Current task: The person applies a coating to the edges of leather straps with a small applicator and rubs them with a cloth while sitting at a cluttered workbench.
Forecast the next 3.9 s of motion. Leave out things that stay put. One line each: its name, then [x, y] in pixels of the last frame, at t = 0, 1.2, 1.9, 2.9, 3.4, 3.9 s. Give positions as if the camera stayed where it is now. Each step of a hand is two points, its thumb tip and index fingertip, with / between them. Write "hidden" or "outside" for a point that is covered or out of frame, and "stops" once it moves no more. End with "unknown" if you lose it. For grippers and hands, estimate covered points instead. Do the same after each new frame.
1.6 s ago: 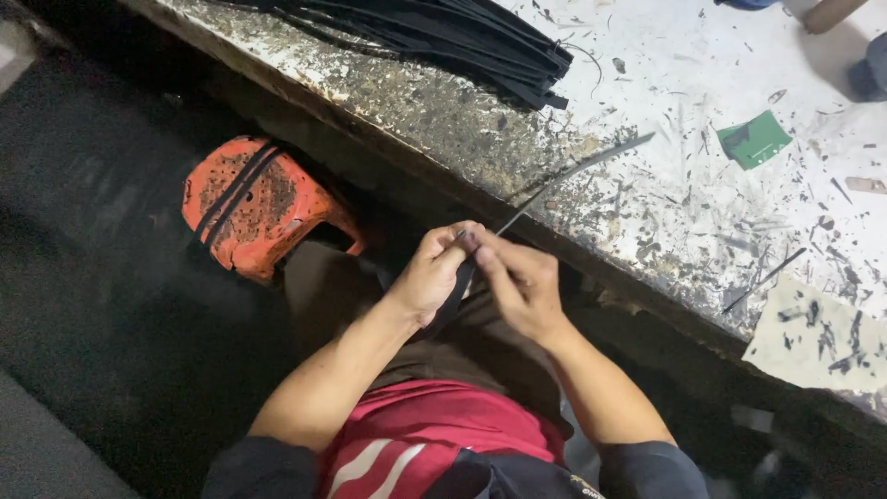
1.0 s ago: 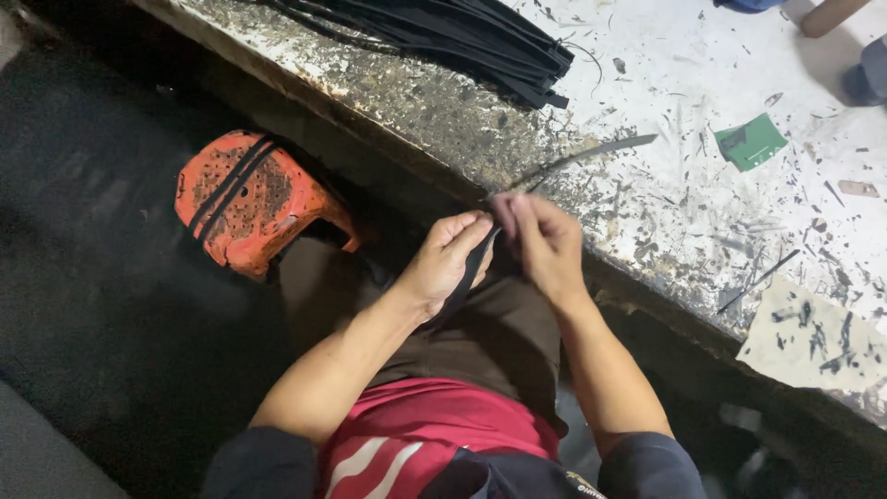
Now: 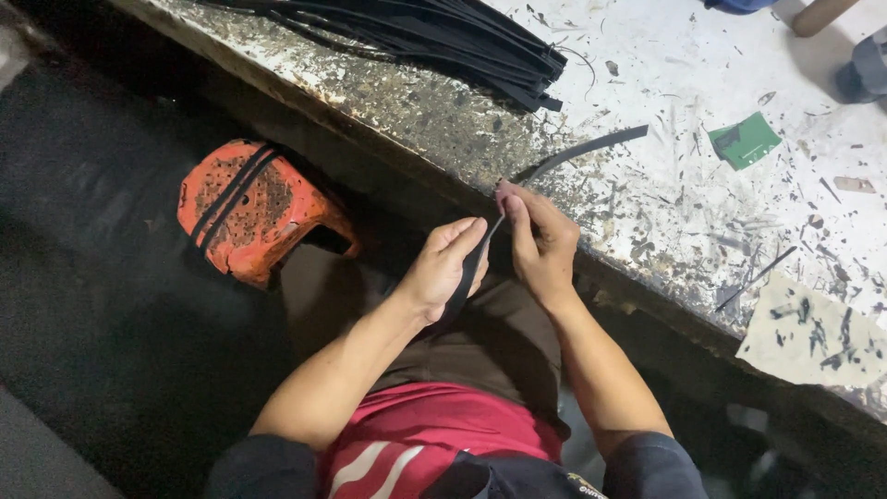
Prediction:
long black leather strap: [491, 231] [501, 208] [496, 224] [518, 214] [510, 176] [516, 200]
small folded reddish-brown cloth: [503, 195] [462, 236] [509, 195] [535, 172] [501, 192] [471, 225]
right hand: [512, 195]/[496, 189] [475, 254]/[467, 229] [521, 220]/[513, 186] [539, 181]/[526, 167] [510, 213]/[498, 190] [485, 254]/[481, 221]

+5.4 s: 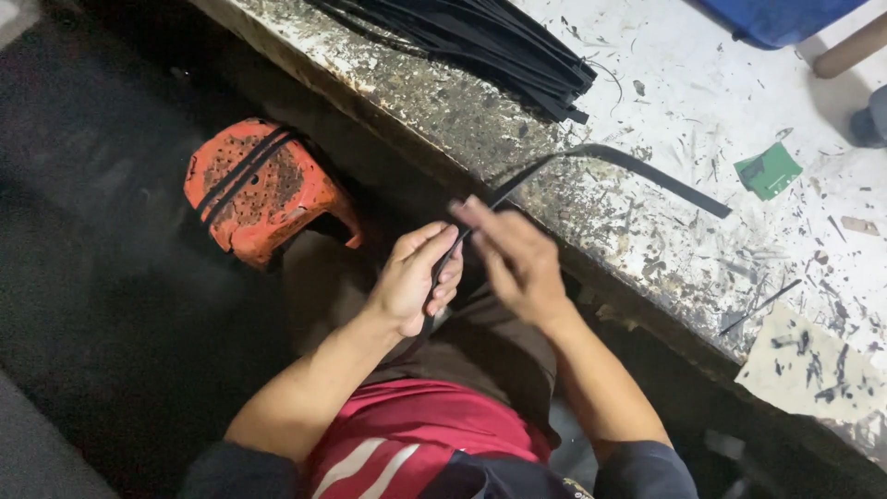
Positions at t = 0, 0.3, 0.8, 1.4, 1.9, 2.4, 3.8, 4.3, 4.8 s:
long black leather strap: [506, 189] [508, 202] [500, 214] [513, 183] [503, 210] [501, 200] [519, 183] [529, 178] [525, 172]
small folded reddish-brown cloth: [463, 212] [456, 232] [515, 187] [462, 223] [523, 184] [518, 185] [462, 236] [499, 202] [474, 211]
left hand: [455, 229]/[460, 254] [461, 231]/[461, 251] [465, 227]/[465, 253] [462, 225]/[481, 225] [468, 231]/[484, 216] [470, 217]/[485, 201] [470, 228]/[490, 216] [482, 222]/[497, 206] [474, 233]/[493, 233]
right hand: [472, 238]/[462, 201] [473, 255]/[463, 225] [524, 204]/[514, 176] [468, 246]/[459, 216] [525, 200]/[518, 168] [531, 202]/[516, 174] [476, 253]/[473, 226] [505, 220]/[499, 193] [485, 232]/[476, 206]

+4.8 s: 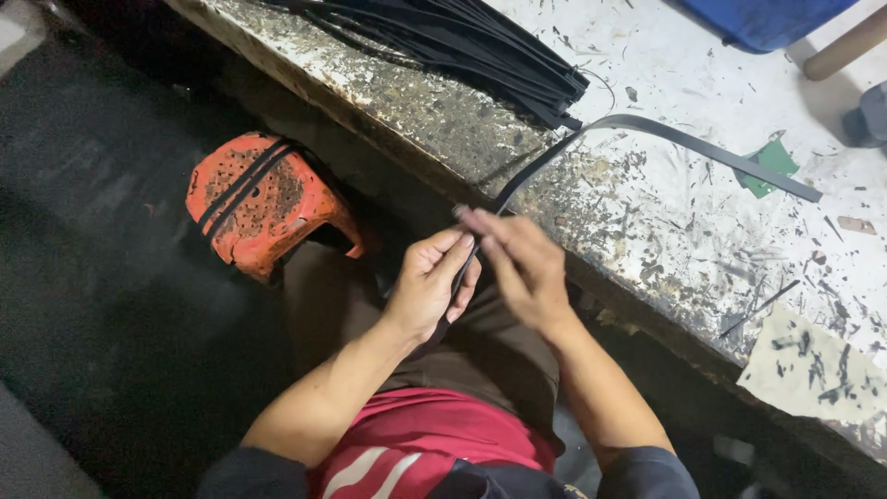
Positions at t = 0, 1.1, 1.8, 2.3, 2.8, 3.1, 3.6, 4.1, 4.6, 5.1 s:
long black leather strap: [520, 179] [540, 165] [552, 154] [545, 168] [557, 177] [568, 167] [572, 181] [576, 171] [583, 169] [585, 150]
small folded reddish-brown cloth: [470, 219] [511, 184] [513, 197] [475, 231] [511, 216] [532, 201] [465, 251] [490, 221] [466, 258] [523, 197]
left hand: [470, 240]/[489, 240] [471, 239]/[490, 226] [486, 241]/[504, 219] [484, 235]/[507, 231] [485, 227]/[507, 215] [484, 239]/[506, 226] [473, 235]/[501, 244] [484, 237]/[507, 235] [474, 249]/[501, 230] [481, 250]/[502, 228]
right hand: [481, 239]/[471, 213] [522, 212]/[521, 179] [519, 213]/[507, 186] [493, 253]/[483, 226] [522, 228]/[508, 204] [526, 216]/[522, 196] [482, 263]/[470, 223] [505, 236]/[487, 212] [484, 270]/[474, 244] [530, 212]/[519, 189]

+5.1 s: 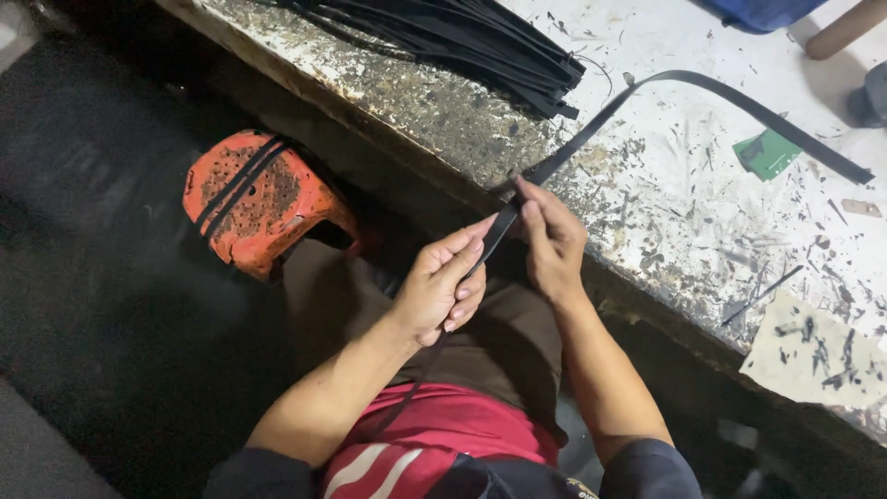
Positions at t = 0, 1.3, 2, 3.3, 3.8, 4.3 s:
long black leather strap: [582, 137] [603, 153] [609, 139] [608, 139] [607, 126] [617, 119]
small folded reddish-brown cloth: [520, 187] [501, 216] [499, 209] [500, 229] [483, 239] [486, 224]
left hand: [478, 243]/[499, 220] [481, 239]/[504, 217] [482, 237]/[495, 221] [482, 223]/[496, 205] [479, 210]/[490, 201] [479, 208]/[493, 204]
right hand: [527, 203]/[515, 179] [505, 226]/[495, 213] [505, 228]/[491, 197] [514, 203]/[506, 176] [501, 229]/[509, 220] [487, 248]/[493, 237]

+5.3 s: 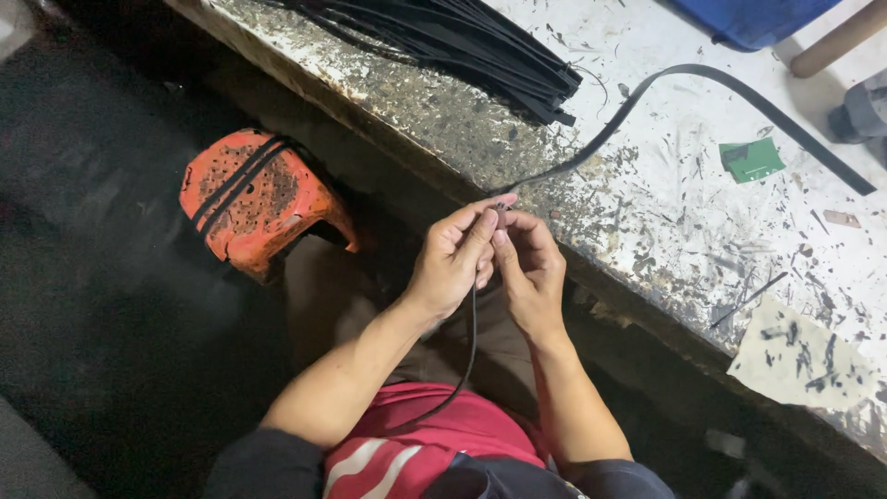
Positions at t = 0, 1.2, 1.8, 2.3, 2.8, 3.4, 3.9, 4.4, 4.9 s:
long black leather strap: [610, 128] [620, 133] [611, 136] [622, 126] [630, 132] [629, 136] [640, 119] stops
small folded reddish-brown cloth: [499, 219] [550, 161] [486, 188] [521, 181] [493, 196] [503, 198] [492, 203] [503, 195] [467, 230]
left hand: [491, 216]/[510, 203] [462, 215]/[473, 207] [453, 217]/[468, 213] [469, 223]/[484, 220] [473, 218]/[491, 208] [470, 242]/[486, 227] [467, 233]/[484, 221] [466, 234]/[483, 225] [474, 235]/[488, 232]
right hand: [499, 231]/[496, 215] [534, 170]/[544, 164] [500, 207]/[489, 181] [525, 198]/[517, 173] [502, 208]/[498, 190] [508, 208]/[493, 206] [502, 218]/[488, 191] [511, 205]/[499, 180] [479, 238]/[464, 220]

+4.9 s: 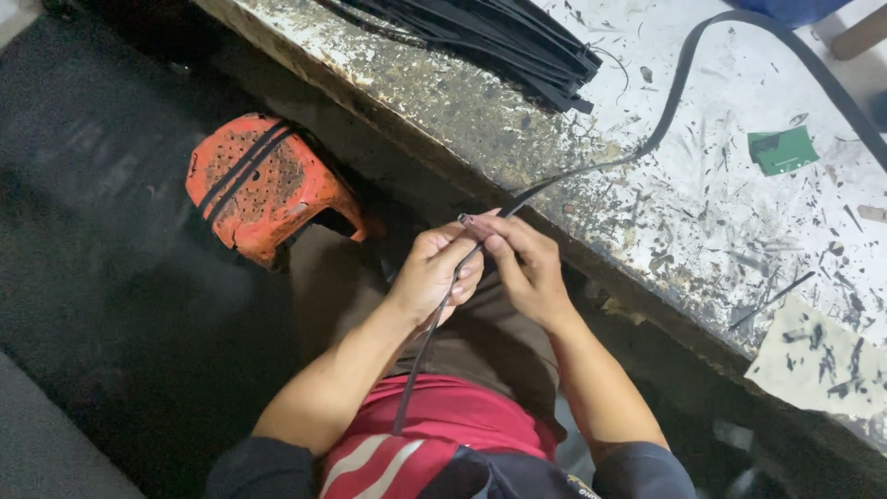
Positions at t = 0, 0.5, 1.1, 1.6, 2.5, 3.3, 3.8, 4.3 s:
long black leather strap: [671, 105] [684, 116] [684, 116] [681, 108] [684, 119] [684, 126] stops
small folded reddish-brown cloth: [475, 227] [494, 205] [490, 209] [461, 236] [503, 188] [475, 220] [452, 248] [478, 217]
right hand: [488, 235]/[473, 216] [500, 219]/[490, 192] [495, 222]/[479, 199] [468, 245]/[452, 226] [516, 199]/[503, 193] [481, 231]/[466, 214] [461, 260]/[448, 246] [498, 224]/[487, 219]

